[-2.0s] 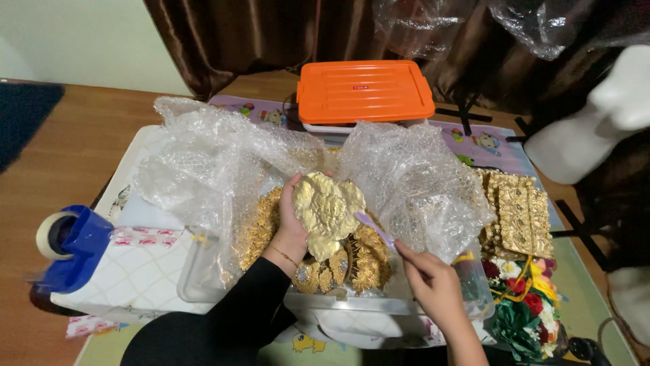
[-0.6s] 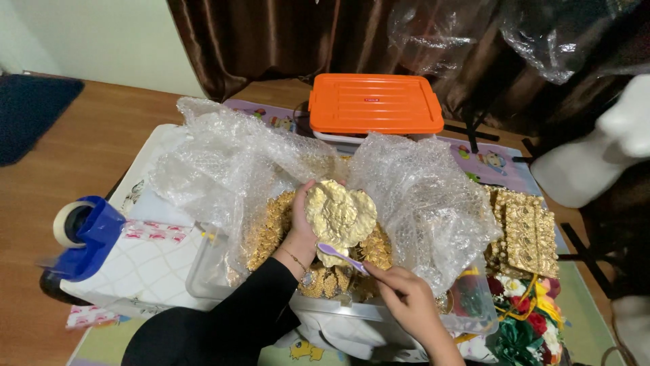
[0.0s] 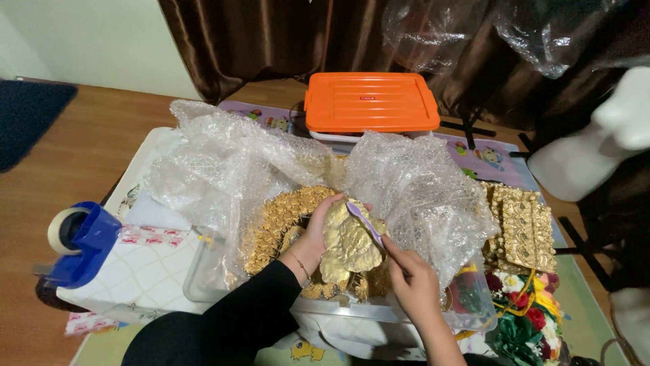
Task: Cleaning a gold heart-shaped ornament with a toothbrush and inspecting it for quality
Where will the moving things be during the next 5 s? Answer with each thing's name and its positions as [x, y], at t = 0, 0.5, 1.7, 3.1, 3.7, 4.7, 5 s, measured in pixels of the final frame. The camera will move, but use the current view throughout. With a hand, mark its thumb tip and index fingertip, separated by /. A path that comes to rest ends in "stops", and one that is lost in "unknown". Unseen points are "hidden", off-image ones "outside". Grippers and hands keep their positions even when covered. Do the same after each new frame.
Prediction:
gold heart-shaped ornament: [350, 240] [348, 244] [344, 224] [334, 215] [343, 223] [326, 214] [324, 202]
purple and white toothbrush: [371, 228] [368, 226] [363, 249] [363, 257] [346, 266] [381, 235] [361, 252]
left hand: [339, 195]/[369, 206] [347, 199]/[376, 212] [322, 187]/[354, 190] [306, 182]/[335, 180] [318, 186]/[348, 188] [294, 180]/[324, 175] [290, 167]/[328, 160]
right hand: [388, 265]/[379, 243] [386, 263]/[378, 241] [392, 279]/[377, 261] [397, 285]/[380, 269] [382, 287]/[367, 269] [401, 275]/[396, 242] [385, 289]/[376, 252]

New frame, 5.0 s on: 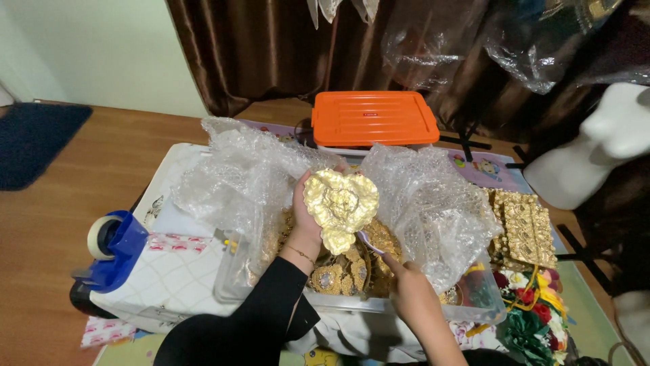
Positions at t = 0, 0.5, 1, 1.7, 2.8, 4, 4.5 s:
gold heart-shaped ornament: [340, 204] [361, 200] [381, 203] [353, 205] [343, 222] [373, 213] [368, 209]
purple and white toothbrush: [375, 249] [367, 265] [369, 273] stops
left hand: [309, 173]/[343, 167] [333, 158]/[374, 159] [368, 156]/[400, 161] [329, 162]/[365, 169] [336, 190]/[351, 189] [347, 195]/[346, 183] [352, 186]/[360, 194]
right hand: [398, 285]/[387, 251] [381, 265]/[385, 247] [391, 204]/[394, 199] [383, 226]/[383, 211] [363, 209]/[360, 204] [392, 207]/[393, 205] [389, 208]/[384, 209]

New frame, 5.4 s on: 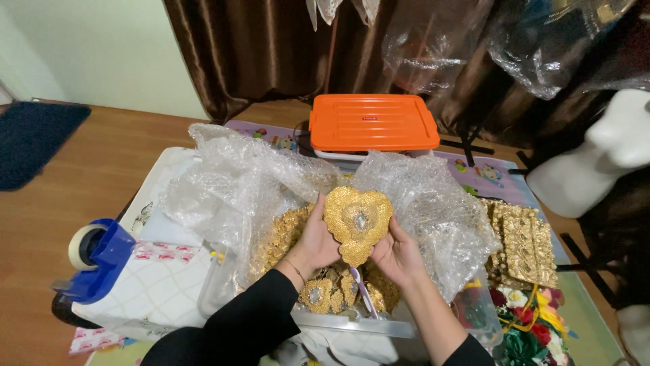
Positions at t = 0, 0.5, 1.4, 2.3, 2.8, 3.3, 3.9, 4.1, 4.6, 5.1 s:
gold heart-shaped ornament: [357, 222] [354, 224] [350, 216] [357, 226] [362, 230] stops
left hand: [324, 173]/[339, 194] [317, 193]/[352, 199] [305, 185]/[340, 186] [320, 192]/[348, 195] [329, 203]/[350, 201] [332, 204]/[331, 199] [333, 204]/[333, 203] [340, 201]/[339, 211] [334, 201]/[340, 207] [283, 189]/[281, 176]
right hand: [398, 207]/[380, 214] [394, 209]/[379, 214] [377, 233]/[367, 240] [396, 218]/[365, 233] [403, 215]/[368, 215] [400, 217]/[368, 220] [407, 219]/[376, 216] [409, 215]/[377, 213] [408, 216]/[383, 212] [404, 216]/[384, 211]

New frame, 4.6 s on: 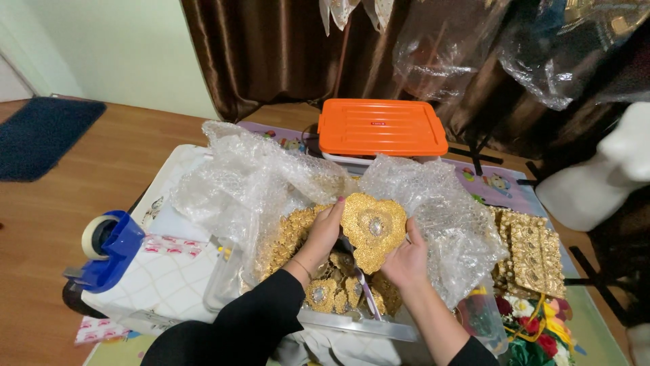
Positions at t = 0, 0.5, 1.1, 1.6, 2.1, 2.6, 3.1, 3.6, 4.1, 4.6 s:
gold heart-shaped ornament: [374, 229] [373, 230] [367, 232] [329, 225] [270, 219] [238, 216] [231, 220] [230, 222] [224, 225] [227, 229]
left hand: [342, 199]/[347, 205] [293, 185]/[291, 173] [186, 237]/[178, 224] [199, 237]/[185, 223] [199, 234]/[182, 220] [195, 233]/[179, 219] [199, 226]/[179, 209] [179, 262]/[190, 245] [175, 251]/[181, 248] [175, 246]/[179, 241]
right hand: [414, 217]/[390, 213] [410, 217]/[390, 212] [405, 207]/[377, 206] [366, 196]/[338, 201] [302, 188]/[274, 196] [268, 185]/[247, 195] [262, 188]/[237, 198] [260, 191]/[233, 202] [253, 192]/[227, 204] [254, 198]/[239, 208]

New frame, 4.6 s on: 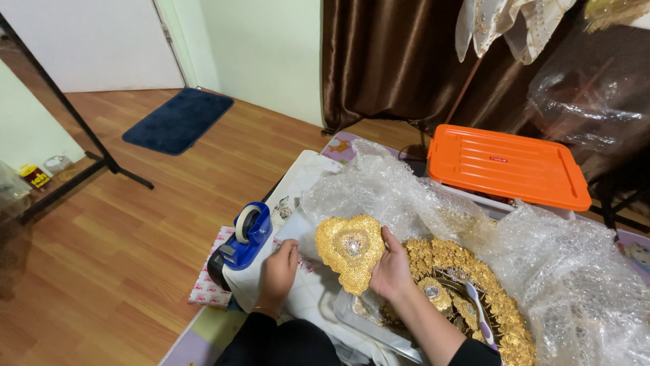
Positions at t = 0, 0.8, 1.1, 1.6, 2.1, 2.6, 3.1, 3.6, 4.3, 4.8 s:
left hand: [295, 250]/[299, 246] [306, 260]/[308, 265] [303, 260]/[302, 260] [300, 256]/[304, 253] [304, 241]/[306, 242] [299, 231]/[303, 232] [304, 231]/[294, 237] [305, 244]/[306, 246] [307, 237]/[298, 240] [306, 242]/[295, 250]

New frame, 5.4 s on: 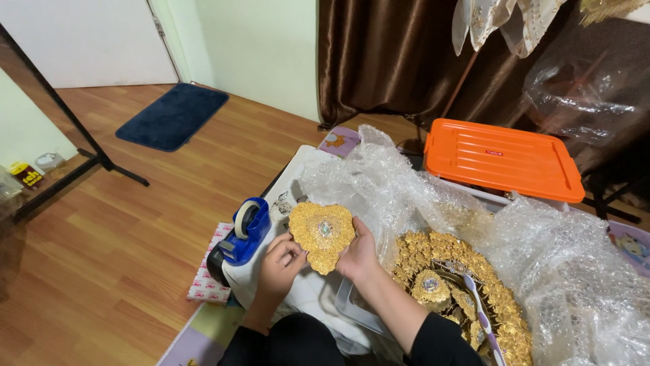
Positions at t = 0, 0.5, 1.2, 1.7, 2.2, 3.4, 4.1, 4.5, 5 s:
gold heart-shaped ornament: [322, 234] [314, 236] [317, 234] [317, 238] [412, 242] [579, 332] [585, 336] [560, 337] [561, 337]
clear plastic bag: hidden [301, 267] [290, 268] [278, 319] [372, 307] [469, 280] [463, 279] [449, 282] [466, 276]
left hand: [304, 257]/[298, 258] [304, 268]/[298, 268] [289, 296]/[282, 289] [243, 299]/[230, 300] [327, 245]/[308, 235] [425, 197]/[413, 204] [421, 217]/[422, 204] [406, 224]/[395, 199] [435, 214]/[442, 214]
right hand: [356, 213]/[332, 215] [345, 223]/[323, 219] [347, 220]/[322, 215] [351, 222]/[327, 216] [452, 232]/[428, 227] [644, 343]/[606, 320] outside/[622, 324] [624, 337]/[591, 321] [625, 338]/[594, 321]

